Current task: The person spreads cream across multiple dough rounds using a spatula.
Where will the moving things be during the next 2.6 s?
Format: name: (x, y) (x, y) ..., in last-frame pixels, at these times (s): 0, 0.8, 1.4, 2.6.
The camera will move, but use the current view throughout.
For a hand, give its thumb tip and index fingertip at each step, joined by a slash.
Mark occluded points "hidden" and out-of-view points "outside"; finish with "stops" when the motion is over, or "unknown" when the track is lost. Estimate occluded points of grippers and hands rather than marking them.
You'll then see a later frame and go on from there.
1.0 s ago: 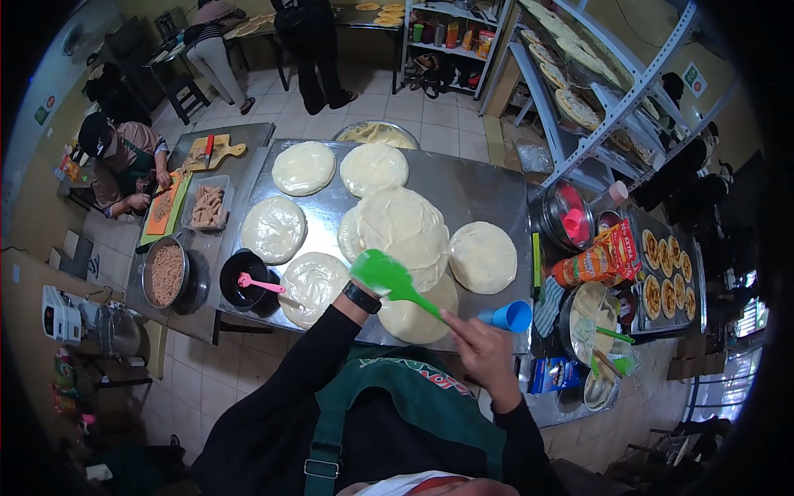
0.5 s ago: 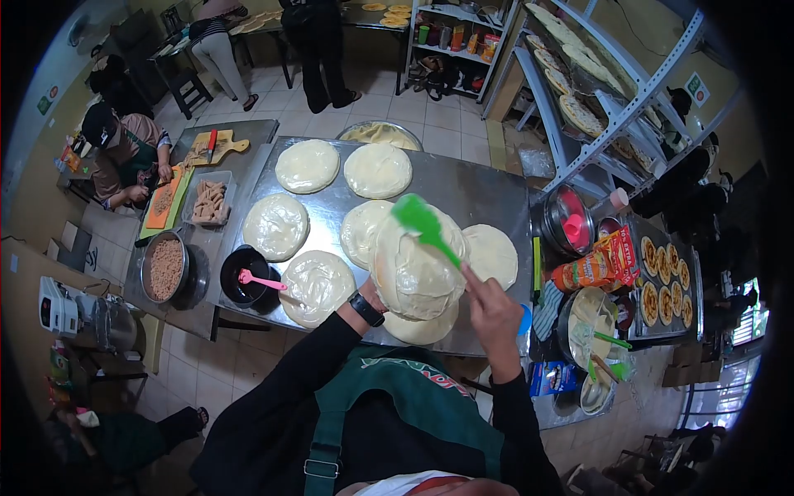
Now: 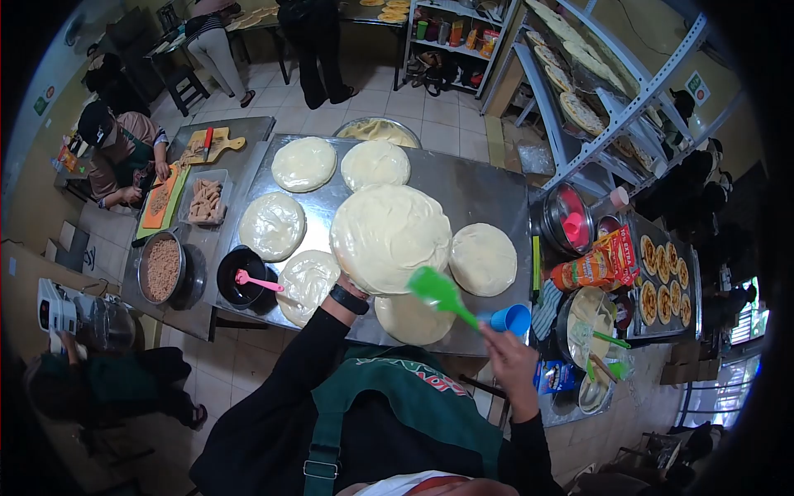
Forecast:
green spatula: (449, 300) (456, 298) (404, 289) (401, 304)
dough round spread with cream: (391, 238) (381, 248) (412, 259) hidden
left hand: (354, 229)/(381, 211) (371, 254)/(383, 233) (378, 244)/(403, 228) unknown
right hand: (487, 342)/(483, 321) (495, 339)/(491, 319) (455, 331)/(450, 307) (454, 339)/(448, 317)

